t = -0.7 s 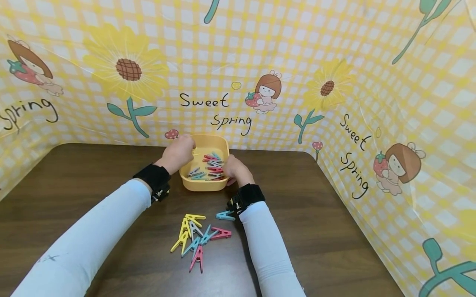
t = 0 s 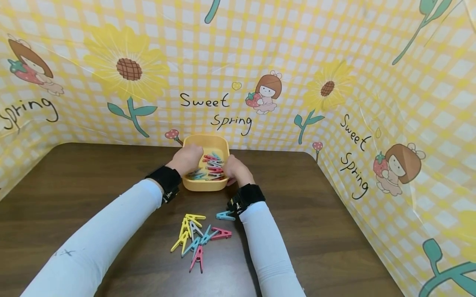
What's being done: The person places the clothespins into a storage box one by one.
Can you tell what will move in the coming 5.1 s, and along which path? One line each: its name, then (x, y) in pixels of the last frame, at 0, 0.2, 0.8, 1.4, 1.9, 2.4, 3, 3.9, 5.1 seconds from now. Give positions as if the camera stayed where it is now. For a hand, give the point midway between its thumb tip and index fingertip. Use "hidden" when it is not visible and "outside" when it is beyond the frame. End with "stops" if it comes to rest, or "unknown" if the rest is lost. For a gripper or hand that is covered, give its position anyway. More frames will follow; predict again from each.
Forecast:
yellow clothespin: (195, 219) (195, 219) (195, 219) (195, 219) (195, 219) (200, 218) (200, 217) (204, 214) (194, 148)
left hand: (191, 161) (192, 162) (195, 159) (206, 198) (198, 221) (197, 224) (196, 224) (199, 221) (189, 146)

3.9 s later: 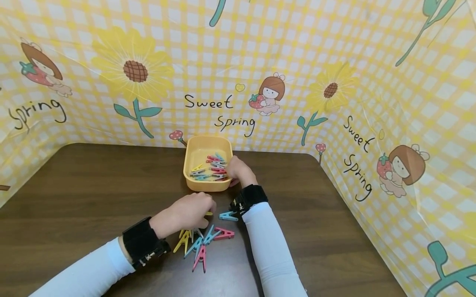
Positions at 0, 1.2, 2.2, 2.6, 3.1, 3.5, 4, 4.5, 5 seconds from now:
yellow clothespin: (207, 214) (198, 149) (201, 162) stops
left hand: (203, 221) (193, 147) (198, 151) (184, 154) stops
right hand: (223, 165) (223, 164) (223, 163) (223, 164) (221, 167) (221, 166) (225, 158) (226, 192) (226, 213)

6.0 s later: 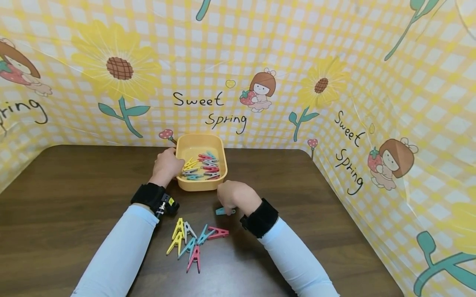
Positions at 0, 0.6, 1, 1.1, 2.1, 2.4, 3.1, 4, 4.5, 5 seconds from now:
blue clothespin: (224, 211) (225, 209) (221, 206) (215, 205) (201, 148) (196, 156) hidden (193, 158) stops
right hand: (222, 210) (222, 208) (217, 206) (213, 204) (197, 146) (193, 151) (190, 148) (195, 153) (203, 198) (205, 226)

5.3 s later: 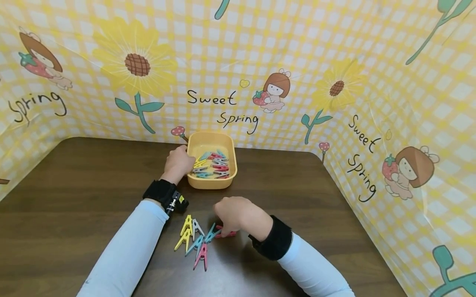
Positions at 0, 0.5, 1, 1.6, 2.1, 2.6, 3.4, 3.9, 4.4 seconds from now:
red clothespin: (226, 232) (222, 225) (223, 220) (228, 171) (216, 148) (215, 154) stops
right hand: (216, 229) (217, 225) (218, 221) (217, 177) (214, 151) (211, 146) (214, 148) (205, 148) (203, 188)

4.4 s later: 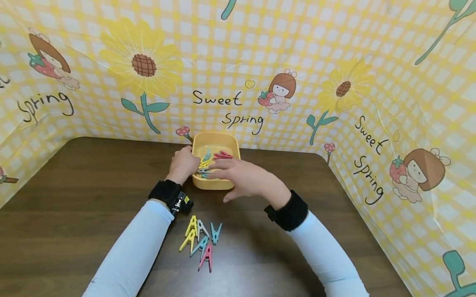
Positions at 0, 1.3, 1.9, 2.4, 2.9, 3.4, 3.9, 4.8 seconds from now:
blue clothespin: (216, 233) (217, 234) (217, 232) (216, 232) (216, 223) (224, 163) stops
right hand: (208, 189) (211, 233) (212, 233) (212, 232) (212, 223) (219, 168) (218, 155) (215, 158)

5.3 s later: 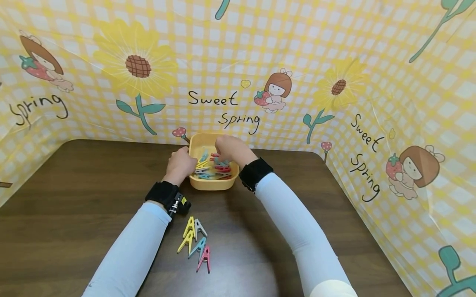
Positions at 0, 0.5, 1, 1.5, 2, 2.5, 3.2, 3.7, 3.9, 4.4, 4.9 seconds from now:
pale grey clothespin: (199, 227) (199, 227) (199, 227) (200, 229) (201, 225) (202, 226) (213, 203) (222, 153) (218, 161) (218, 165) (220, 167)
right hand: (211, 159) (205, 168) (197, 224) (194, 234) (194, 230) (195, 231) (203, 208) (213, 160) (213, 164) (215, 164) (229, 148)

